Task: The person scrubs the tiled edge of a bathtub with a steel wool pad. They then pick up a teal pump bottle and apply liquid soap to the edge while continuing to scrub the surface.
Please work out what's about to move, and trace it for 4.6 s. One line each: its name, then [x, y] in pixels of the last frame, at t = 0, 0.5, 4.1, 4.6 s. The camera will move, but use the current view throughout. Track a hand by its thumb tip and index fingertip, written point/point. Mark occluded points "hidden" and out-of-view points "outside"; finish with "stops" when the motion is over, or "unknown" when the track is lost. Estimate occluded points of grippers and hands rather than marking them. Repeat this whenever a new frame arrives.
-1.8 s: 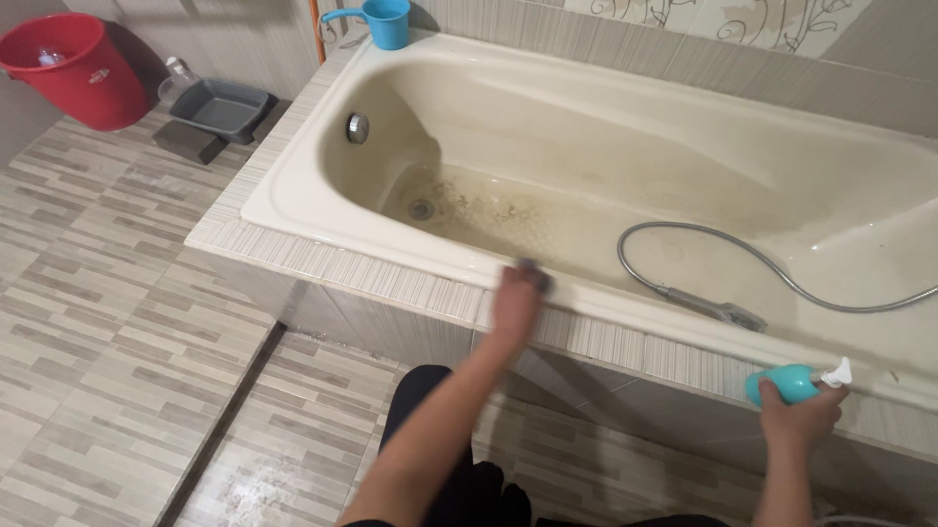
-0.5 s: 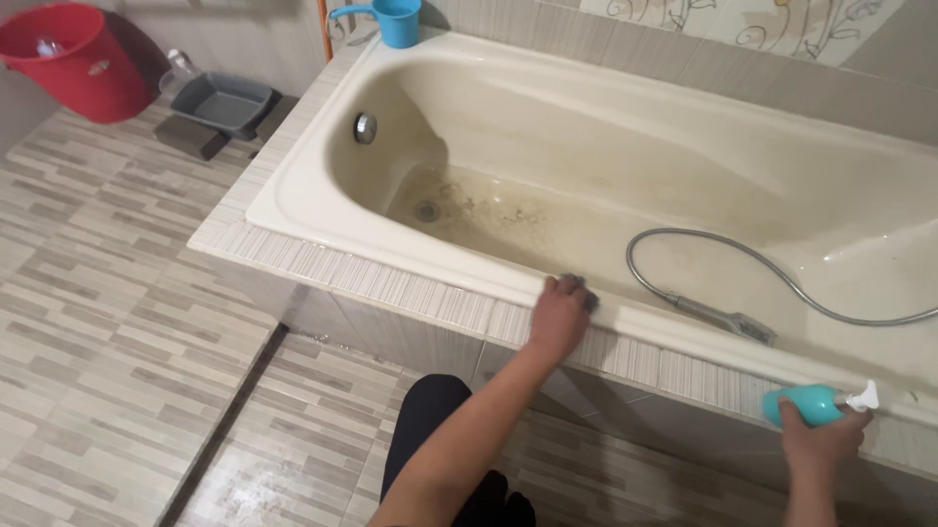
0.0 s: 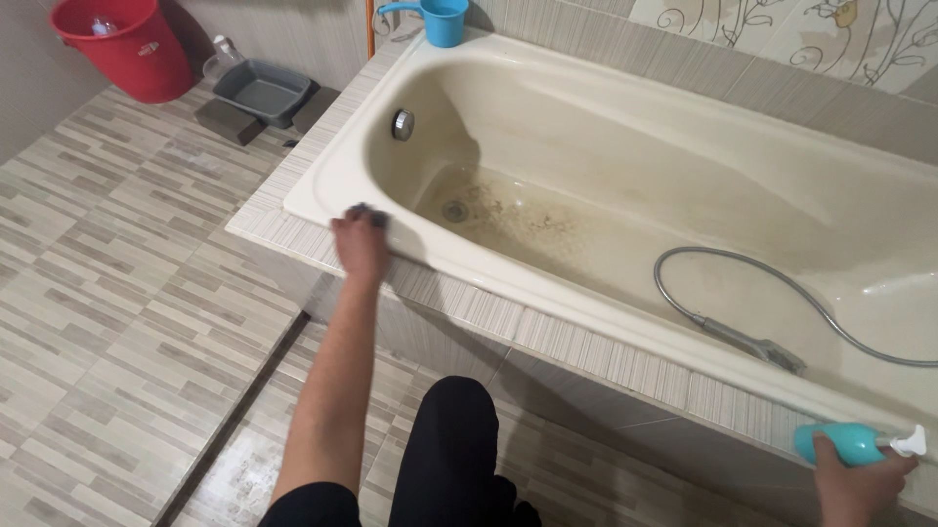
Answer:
steel wool pad: [369, 215] [505, 272] [388, 257] [358, 219]
left hand: [385, 225]/[382, 218] [502, 293]/[506, 272] [381, 277]/[375, 256] [357, 229]/[362, 223]

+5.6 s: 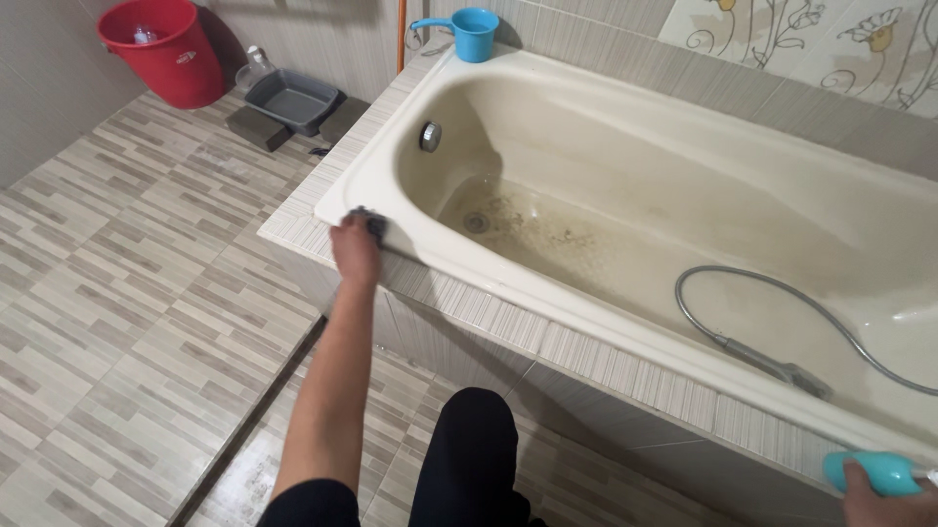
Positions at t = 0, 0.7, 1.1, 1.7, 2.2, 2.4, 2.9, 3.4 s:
steel wool pad: [368, 222] [453, 261] [620, 339] [419, 254] [664, 359] [629, 347] [461, 263] [575, 317]
left hand: [370, 235]/[370, 218] [447, 274]/[455, 265] [600, 340]/[606, 333] [407, 260]/[416, 251] [644, 360]/[650, 356] [612, 352]/[623, 341] [457, 274]/[462, 260] [561, 331]/[567, 308]
right hand: [848, 456]/[896, 465] [848, 460]/[926, 474] [843, 455]/[931, 472] [841, 454]/[933, 469] [838, 455]/[928, 469] [843, 458]/[932, 469] [840, 458]/[922, 471] [844, 458]/[932, 470]

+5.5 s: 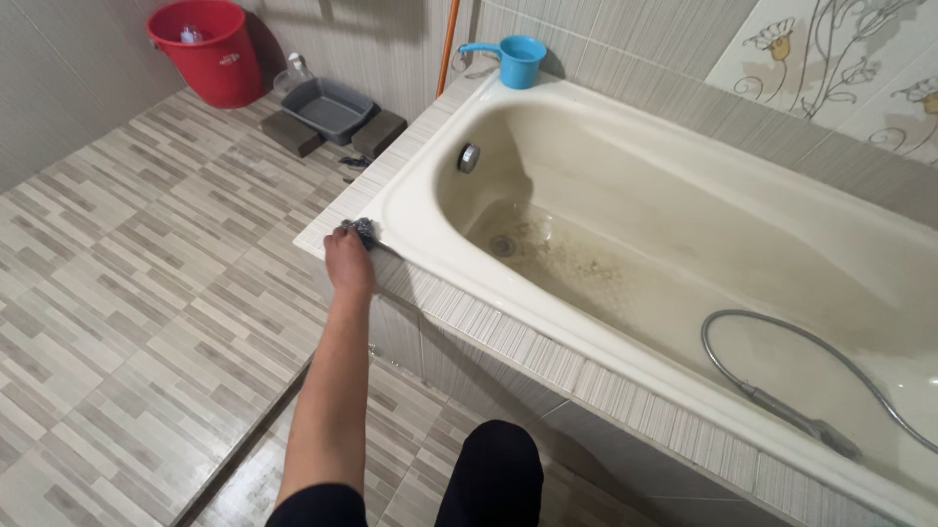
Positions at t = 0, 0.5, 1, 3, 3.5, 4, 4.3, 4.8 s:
steel wool pad: [362, 231] [420, 276] [369, 257] [437, 299] [352, 250] [373, 258] [428, 293] [430, 296]
teal pump bottle: hidden hidden outside hidden hidden [832, 496] [674, 417] [627, 394]
left hand: [354, 241]/[356, 234] [405, 292]/[412, 280] [362, 272]/[364, 261] [433, 318]/[436, 304] [346, 259]/[349, 259] [365, 269]/[369, 268] [416, 305]/[420, 303] [414, 304]/[419, 300]

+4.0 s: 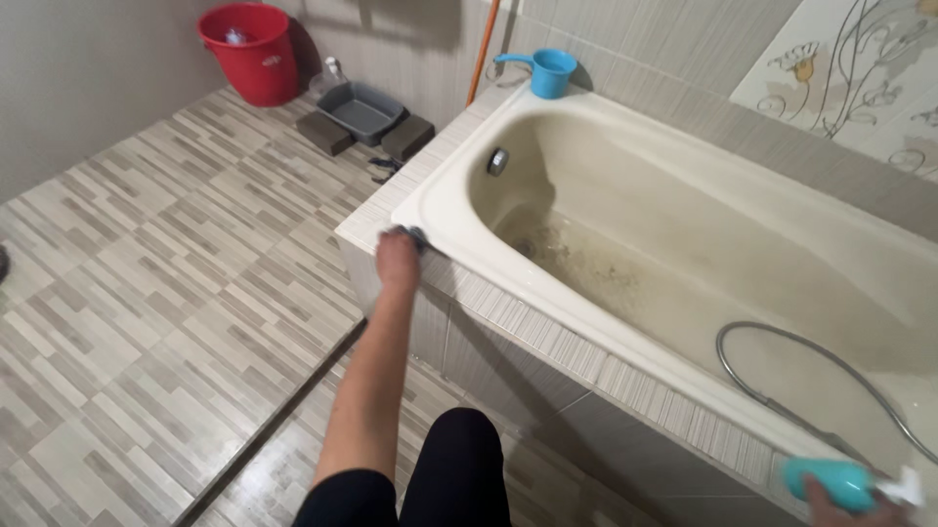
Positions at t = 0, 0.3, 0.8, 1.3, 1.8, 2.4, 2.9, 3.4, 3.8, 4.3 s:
steel wool pad: [413, 237] [463, 273] [464, 275] [463, 265] [418, 239] [500, 283] [404, 221] [468, 275] [503, 287] [504, 285]
teal pump bottle: [841, 483] [692, 397] [647, 375] [634, 363] [572, 332] [568, 322] [562, 316] [583, 312] [643, 304] [644, 301]
left hand: [406, 247]/[409, 247] [451, 283]/[455, 281] [450, 281]/[454, 279] [449, 270]/[454, 269] [408, 244]/[412, 241] [480, 294]/[486, 286] [401, 230]/[403, 230] [455, 287]/[459, 274] [497, 301]/[501, 292] [505, 302]/[501, 287]
right hand: [784, 475]/[850, 476] [671, 407]/[712, 381] [625, 382]/[662, 355] [615, 370]/[654, 343] [558, 344]/[582, 308] [553, 340]/[574, 301] [547, 330]/[570, 291] [567, 327]/[595, 290] [622, 311]/[664, 284] [623, 310]/[668, 275]

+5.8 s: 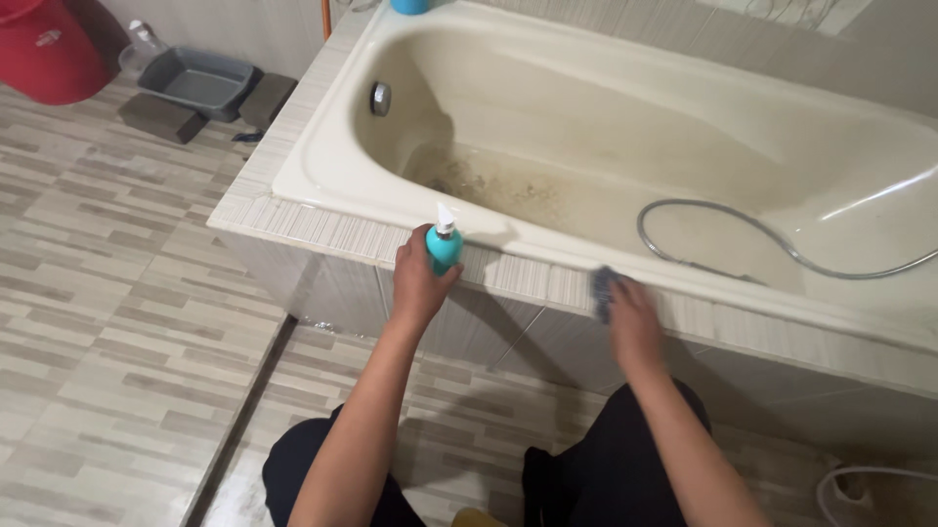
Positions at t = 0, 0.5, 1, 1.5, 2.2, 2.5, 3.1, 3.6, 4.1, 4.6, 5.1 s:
steel wool pad: [604, 291] [493, 260] [730, 303] [554, 261] [705, 284] [642, 276] [621, 272] [598, 269] [611, 272] [612, 273] [731, 288]
left hand: [460, 269]/[432, 227] [459, 253]/[426, 219] [458, 268]/[435, 218] [459, 260]/[436, 212] [460, 264]/[435, 219] [461, 263]/[434, 219] [465, 255]/[436, 221] [464, 253]/[434, 219] [464, 253]/[433, 224] [479, 257]/[449, 227] [487, 252]/[458, 221]
right hand: [612, 307]/[615, 283] [495, 278]/[490, 260] [732, 312]/[733, 304] [558, 264]/[570, 247] [709, 312]/[723, 281] [647, 303]/[663, 266] [633, 292]/[635, 271] [598, 293]/[608, 270] [612, 293]/[624, 272] [614, 296]/[629, 269] [747, 299]/[758, 280]

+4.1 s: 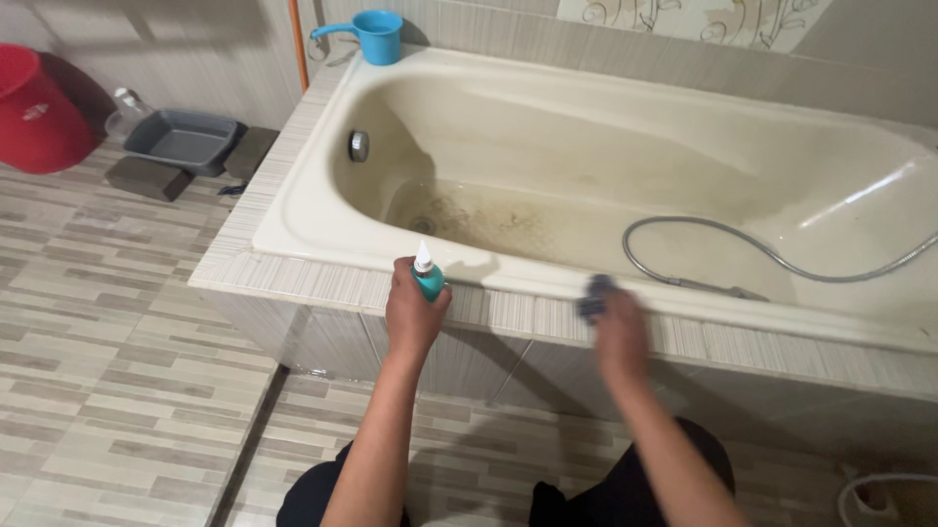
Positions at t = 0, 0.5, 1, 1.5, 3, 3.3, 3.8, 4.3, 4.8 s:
steel wool pad: [595, 297] [597, 298] [714, 306] [623, 300] [824, 327] [700, 293] [857, 319] [652, 292] [749, 316]
left hand: [448, 289]/[416, 262] [463, 291]/[432, 264] [471, 286]/[440, 257] [469, 282]/[439, 256] [361, 297]/[371, 315] [404, 282]/[399, 279] [371, 290]/[380, 286] [401, 284]/[404, 275] [384, 283]/[386, 271]
right hand: [598, 318]/[608, 297] [601, 320]/[614, 294] [731, 317]/[740, 296] [630, 323]/[624, 295] [831, 342]/[829, 317] [688, 301]/[689, 290] [854, 347]/[855, 310] [650, 296]/[652, 297] [758, 318]/[753, 307]

